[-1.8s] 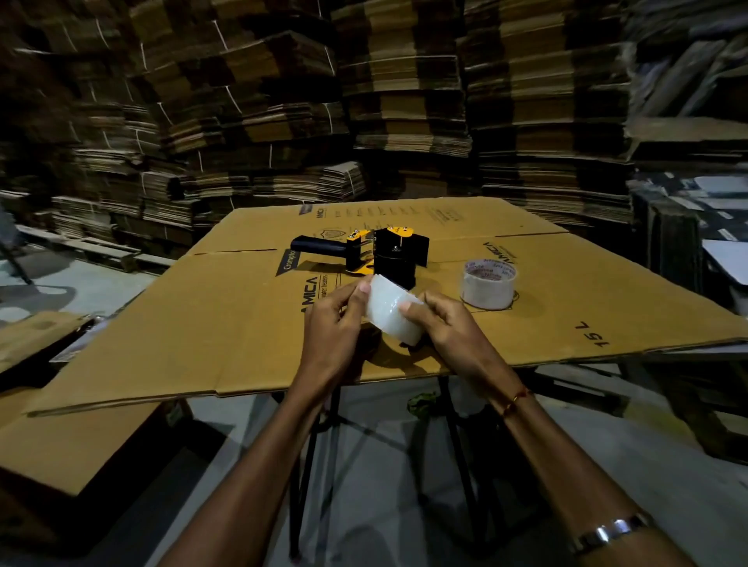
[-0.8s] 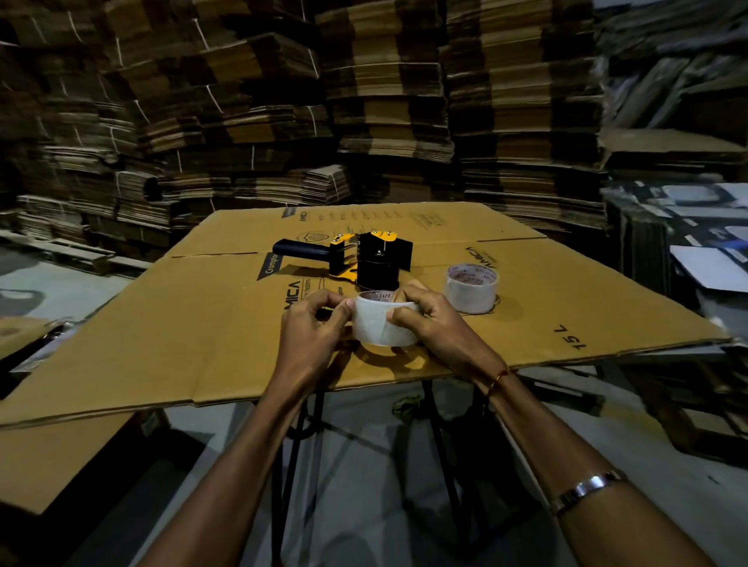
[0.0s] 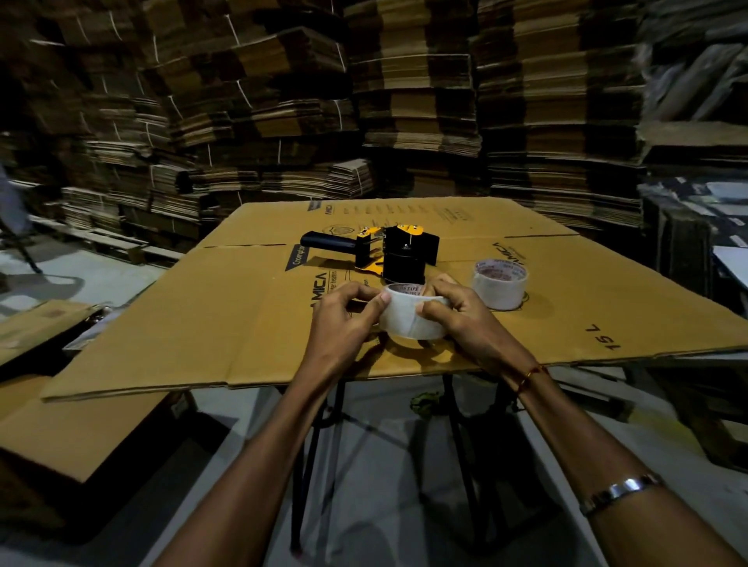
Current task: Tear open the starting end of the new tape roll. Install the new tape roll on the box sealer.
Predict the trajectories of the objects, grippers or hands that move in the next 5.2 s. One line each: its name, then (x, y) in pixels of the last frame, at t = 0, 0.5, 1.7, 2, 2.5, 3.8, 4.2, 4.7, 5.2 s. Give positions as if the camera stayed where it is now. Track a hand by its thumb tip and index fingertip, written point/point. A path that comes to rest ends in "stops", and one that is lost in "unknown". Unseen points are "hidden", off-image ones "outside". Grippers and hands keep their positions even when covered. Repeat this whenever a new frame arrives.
full roll of clear tape: (411, 311) (411, 311) (412, 310) (405, 304) (410, 309) (416, 309) (417, 308) (441, 288) (445, 284)
left hand: (381, 293)/(383, 303) (373, 296)/(378, 301) (380, 307)/(377, 312) (380, 309)/(375, 311) (375, 310)/(371, 313) (391, 320)/(381, 306) (370, 324)/(370, 321) (372, 243)/(357, 214) (368, 249)/(355, 239)
right hand: (414, 302)/(423, 314) (414, 303)/(423, 311) (413, 303)/(424, 312) (421, 306)/(416, 300) (404, 315)/(410, 301) (417, 317)/(431, 319) (419, 315)/(434, 318) (448, 297)/(467, 310) (449, 294)/(466, 310)

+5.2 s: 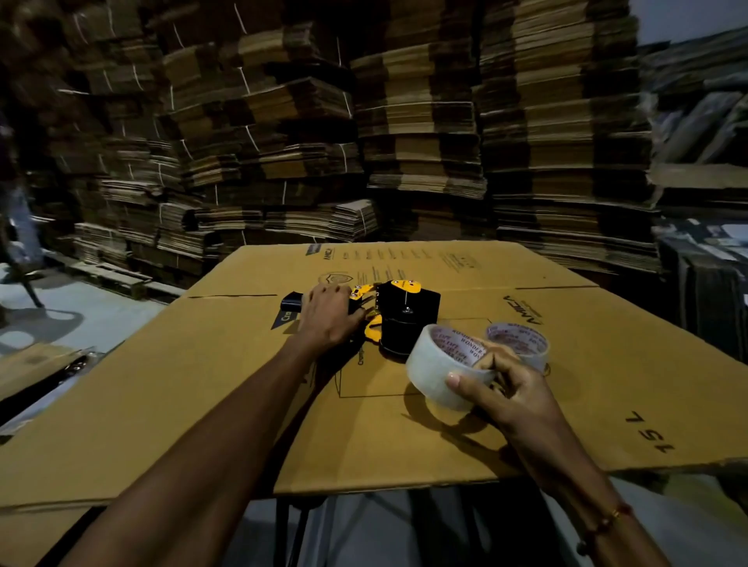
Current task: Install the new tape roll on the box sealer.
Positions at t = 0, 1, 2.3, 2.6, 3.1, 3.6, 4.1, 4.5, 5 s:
full roll of clear tape: (450, 366) (458, 396) (396, 392) (392, 396) (389, 406) (388, 409) stops
yellow and black tape dispenser: (381, 313) (341, 400) (328, 370) (330, 371) (331, 367) (331, 366) (338, 365) (338, 364) (345, 366)
left hand: (364, 306)/(350, 294) (408, 472)/(348, 378) (386, 469)/(368, 371) (384, 469)/(372, 366) (373, 467)/(367, 352) (380, 465)/(376, 352) (384, 468)/(377, 356) (380, 474)/(375, 356) (382, 468)/(375, 354)
right hand: (455, 382)/(476, 398) (495, 425)/(481, 389) (383, 469)/(412, 341) (376, 466)/(404, 345) (371, 479)/(395, 359) (370, 477)/(390, 359) (373, 467)/(395, 372) (374, 472)/(395, 370) (377, 471)/(397, 369)

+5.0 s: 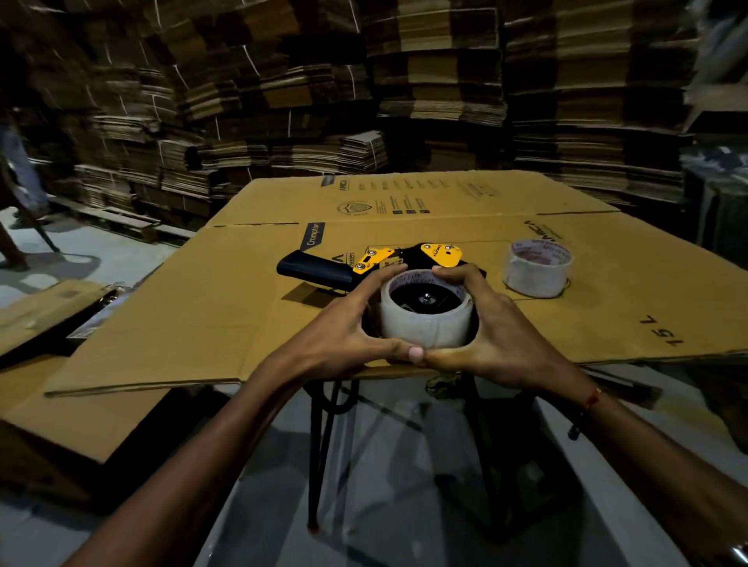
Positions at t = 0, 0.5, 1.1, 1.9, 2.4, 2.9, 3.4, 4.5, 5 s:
full roll of clear tape: (427, 310) (424, 313) (423, 317) (426, 320) (428, 319) (425, 319) (442, 312) (455, 256) (451, 257)
yellow and black tape dispenser: (388, 264) (387, 263) (385, 264) (385, 266) (391, 264) (396, 272) (391, 277) (450, 292) (459, 298)
left hand: (422, 353)/(410, 261) (413, 363)/(412, 271) (411, 361)/(416, 272) (414, 359)/(410, 274) (418, 352)/(412, 279) (403, 319)/(386, 249) (359, 250)/(353, 253) (538, 320)/(487, 331) (426, 277)/(416, 260)
right hand: (416, 358)/(431, 273) (408, 365)/(432, 278) (409, 367)/(435, 281) (428, 339)/(425, 268) (424, 335)/(427, 269) (421, 336)/(429, 255) (431, 326)/(447, 260) (456, 278)/(460, 226) (468, 271)/(450, 233)

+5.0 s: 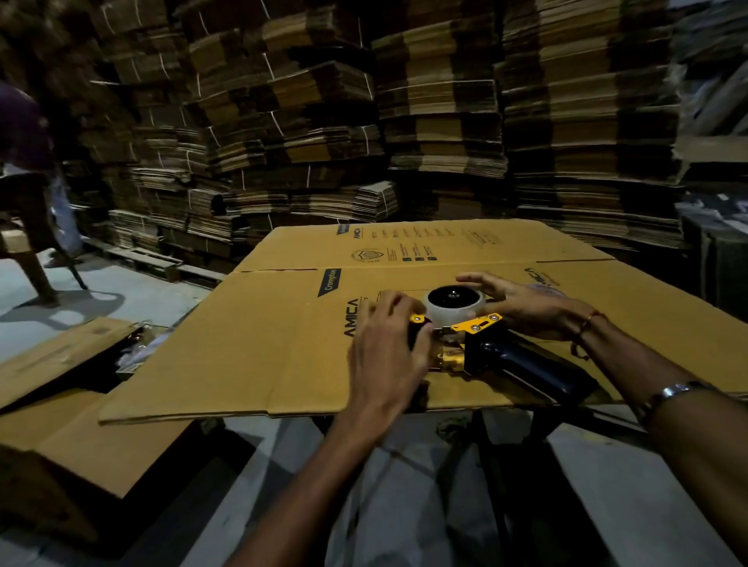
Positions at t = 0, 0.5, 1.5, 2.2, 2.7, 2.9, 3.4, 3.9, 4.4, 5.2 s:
full roll of clear tape: (455, 305) (449, 305) (437, 311) (444, 313) (440, 309) (439, 307) (458, 306) stops
yellow and black tape dispenser: (463, 341) (453, 343) (465, 352) (462, 352) (472, 354) (476, 353) (475, 347) (472, 347) (472, 348) (460, 346)
left hand: (433, 323)/(424, 308) (427, 324)/(413, 306) (451, 339)/(430, 309) (434, 281)/(425, 292) (469, 314)/(457, 299) (475, 353)/(454, 329) (464, 335)/(434, 324) (456, 335)/(446, 327) (460, 337)/(459, 336) (459, 391)/(451, 396)
right hand: (471, 316)/(454, 282) (454, 351)/(445, 323) (488, 330)/(483, 294) (480, 304)/(470, 295) (468, 303)/(452, 301) (470, 306)/(456, 302) (480, 304)/(472, 298) (479, 304)/(470, 297) (486, 298)/(475, 284) (487, 298)/(478, 285)

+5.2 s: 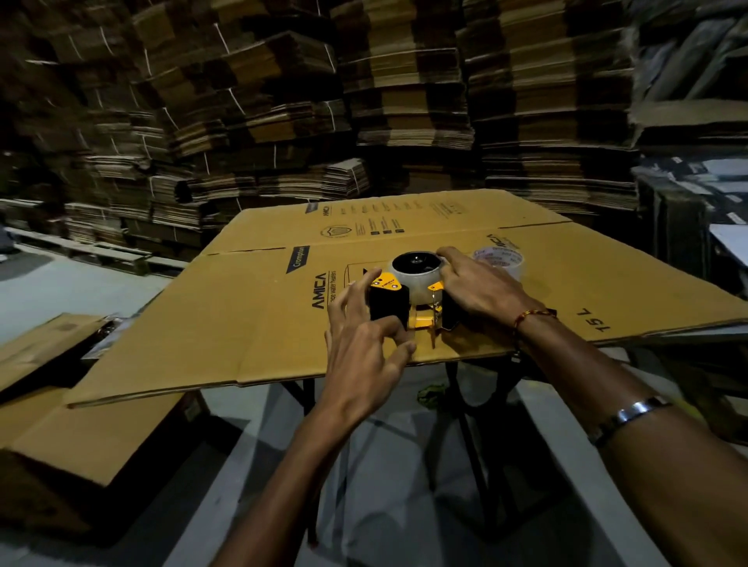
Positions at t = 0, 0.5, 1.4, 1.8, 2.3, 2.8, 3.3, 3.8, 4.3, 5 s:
left hand: (417, 346)/(410, 352) (382, 333)/(373, 339) (384, 337)/(379, 345) (360, 309)/(354, 310) (360, 307)/(357, 311) (372, 343)/(368, 348) (355, 319)/(354, 324) (361, 316)/(362, 318) (346, 320)/(346, 322) (358, 312)/(359, 316)
right hand: (444, 260)/(437, 249) (446, 262)/(439, 251) (442, 262)/(437, 251) (441, 262)/(433, 251) (440, 262)/(432, 252) (440, 261)/(431, 253) (441, 262)/(431, 252) (440, 263)/(428, 255) (437, 263)/(425, 252) (436, 265)/(423, 259)

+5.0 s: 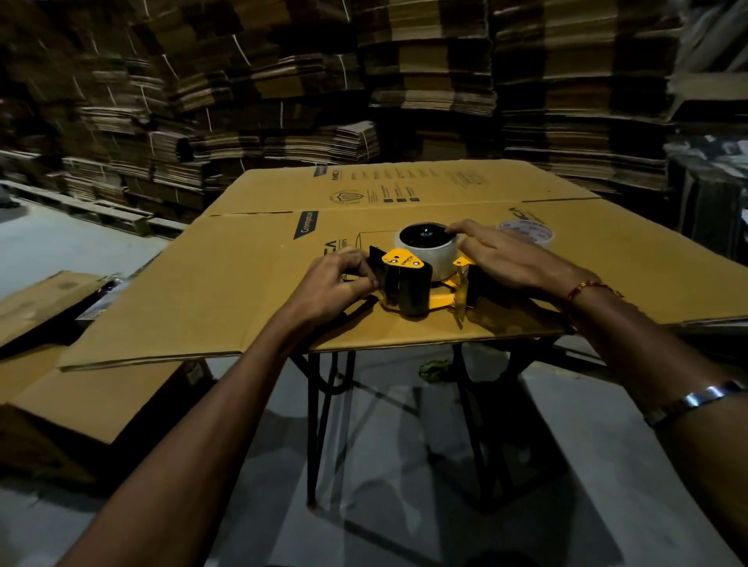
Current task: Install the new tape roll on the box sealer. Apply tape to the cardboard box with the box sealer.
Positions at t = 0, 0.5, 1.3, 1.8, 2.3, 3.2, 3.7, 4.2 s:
full roll of clear tape: (425, 248) (427, 247) (427, 242) (431, 236) (449, 173) (503, 258) (484, 292) (497, 290)
yellow and black tape dispenser: (438, 286) (435, 287) (431, 281) (431, 272) (445, 225) (496, 292) (480, 326) (488, 322)
left hand: (372, 284)/(373, 288) (366, 281)/(367, 287) (365, 280)/(365, 287) (371, 266)/(374, 268) (387, 225)/(389, 218) (444, 264)/(454, 269) (443, 278)/(454, 276) (434, 286)/(463, 258)
right hand: (461, 236)/(446, 230) (466, 282)/(442, 257) (439, 272)/(445, 252) (460, 265)/(459, 277) (468, 245)/(468, 224) (528, 360)/(542, 296) (479, 399)/(496, 331) (492, 392)/(500, 323)

